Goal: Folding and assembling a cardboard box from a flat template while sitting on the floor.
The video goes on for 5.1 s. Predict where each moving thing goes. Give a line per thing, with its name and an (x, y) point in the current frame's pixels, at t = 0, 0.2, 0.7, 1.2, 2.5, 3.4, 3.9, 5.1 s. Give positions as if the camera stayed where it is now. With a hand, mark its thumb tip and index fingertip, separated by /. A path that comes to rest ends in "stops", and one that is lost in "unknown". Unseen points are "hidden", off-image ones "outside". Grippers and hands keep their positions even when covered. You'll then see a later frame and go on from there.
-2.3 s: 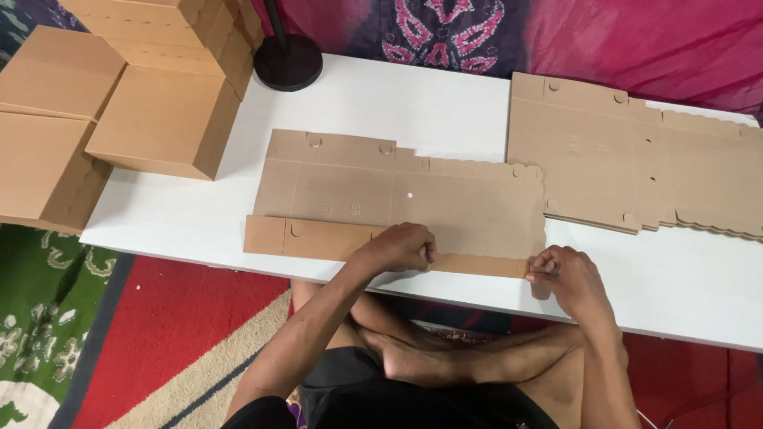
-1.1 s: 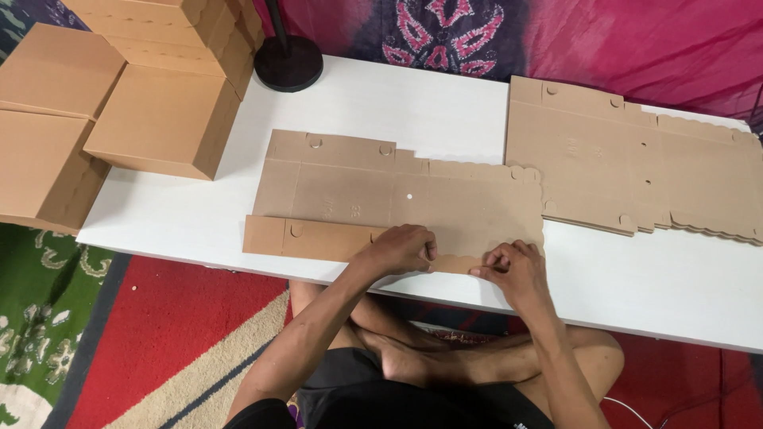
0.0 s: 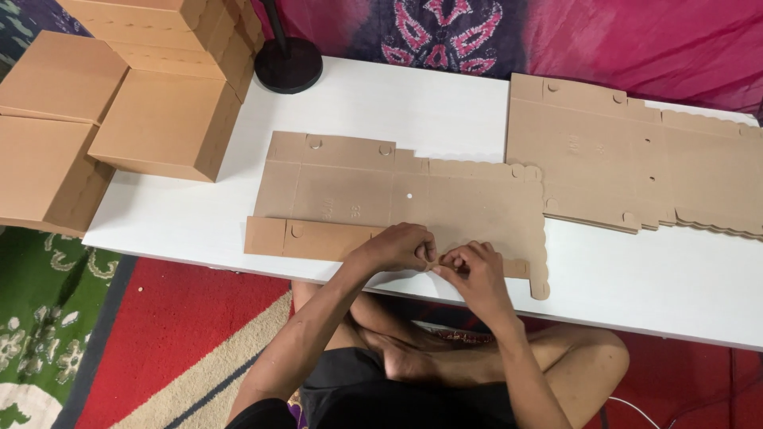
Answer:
right hand: (434, 267)/(444, 264) (430, 265)/(440, 264) (465, 270)/(479, 267) (525, 277)/(534, 273) (458, 270)/(470, 265) (530, 279)/(538, 272) (457, 271)/(464, 266) (471, 273)/(486, 270)

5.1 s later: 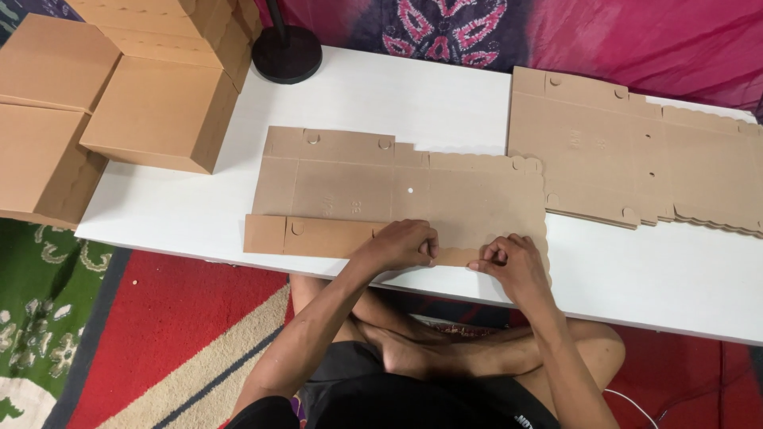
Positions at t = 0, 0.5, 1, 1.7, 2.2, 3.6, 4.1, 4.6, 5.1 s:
left hand: (426, 262)/(428, 259) (425, 264)/(432, 261) (429, 267)/(430, 262) (413, 268)/(421, 260) (441, 307)/(423, 263) (419, 264)/(418, 256) (416, 264)/(420, 254) (420, 264)/(420, 251) (419, 270)/(422, 255)
right hand: (470, 267)/(485, 265) (522, 269)/(538, 267) (534, 274)/(542, 270) (475, 270)/(480, 268) (430, 265)/(451, 259) (507, 274)/(511, 267) (422, 262)/(435, 261) (448, 270)/(468, 267) (522, 277)/(536, 272)

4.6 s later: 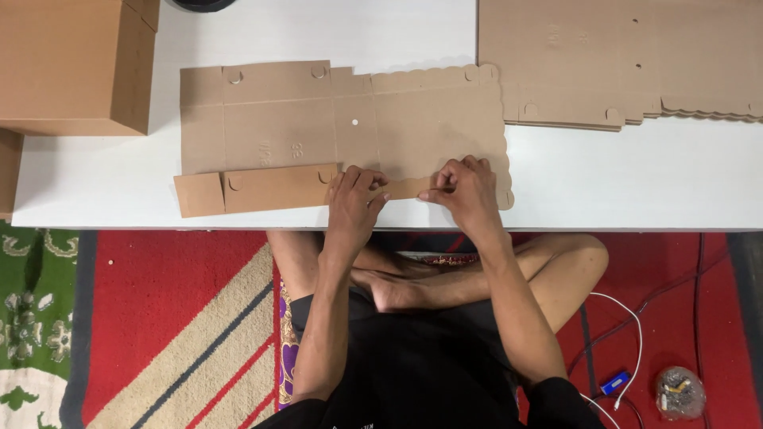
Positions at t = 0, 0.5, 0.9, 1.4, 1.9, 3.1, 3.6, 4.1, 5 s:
left hand: (387, 196)/(386, 182) (388, 203)/(390, 186) (382, 203)/(388, 188) (383, 203)/(386, 190) (385, 202)/(387, 189) (380, 201)/(386, 187) stops
right hand: (420, 198)/(440, 192) (498, 194)/(512, 187) (413, 199)/(421, 195) (397, 199)/(413, 194) (466, 194)/(482, 188) (414, 199)/(428, 191) (491, 194)/(502, 188) (404, 201)/(414, 195) (447, 194)/(459, 186)

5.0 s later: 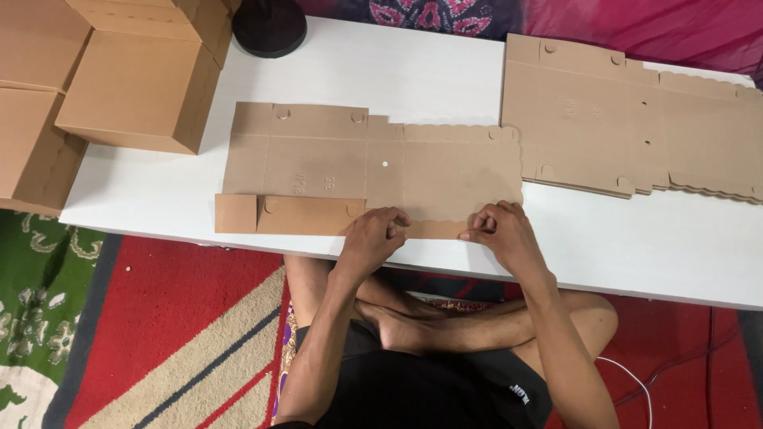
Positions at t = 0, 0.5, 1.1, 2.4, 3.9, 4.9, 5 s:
left hand: (397, 237)/(406, 224) (399, 237)/(406, 225) (401, 235)/(406, 226) (419, 236)/(404, 226) (396, 235)/(403, 229) (410, 232)/(402, 227) (406, 236)/(405, 227)
right hand: (464, 238)/(475, 232) (511, 241)/(523, 235) (409, 234)/(420, 230) (429, 237)/(442, 231) (412, 229)/(416, 225) (467, 240)/(479, 232) (483, 240)/(497, 235)

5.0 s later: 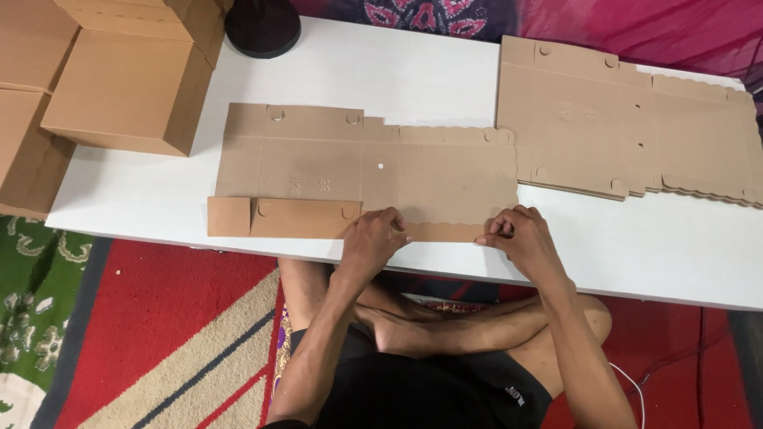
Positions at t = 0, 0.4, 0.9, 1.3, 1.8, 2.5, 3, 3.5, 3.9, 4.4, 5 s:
right hand: (479, 243)/(493, 237) (492, 243)/(498, 237) (403, 236)/(416, 229) (421, 238)/(432, 232) (477, 240)/(488, 236) (502, 244)/(506, 238) (409, 231)/(423, 228) (443, 237)/(458, 229) (501, 240)/(515, 234) (406, 235)/(418, 227) (477, 238)/(492, 225)

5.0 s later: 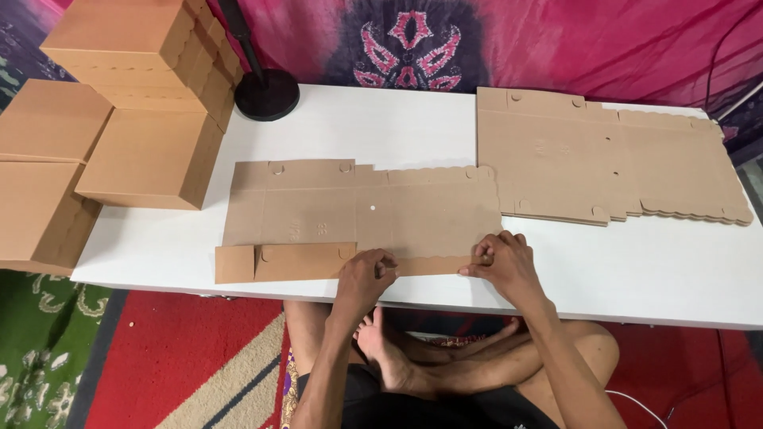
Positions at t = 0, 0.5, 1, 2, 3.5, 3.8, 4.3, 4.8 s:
left hand: (389, 275)/(393, 268) (393, 275)/(395, 268) (396, 275)/(396, 268) (401, 275)/(397, 263) (373, 286)/(380, 274) stops
right hand: (464, 275)/(477, 262) (496, 263)/(503, 235) (421, 272)/(423, 261) (481, 274)/(490, 264) (485, 285)/(494, 269) (388, 283)/(400, 273) (427, 281)/(442, 267) (468, 284)/(483, 269)

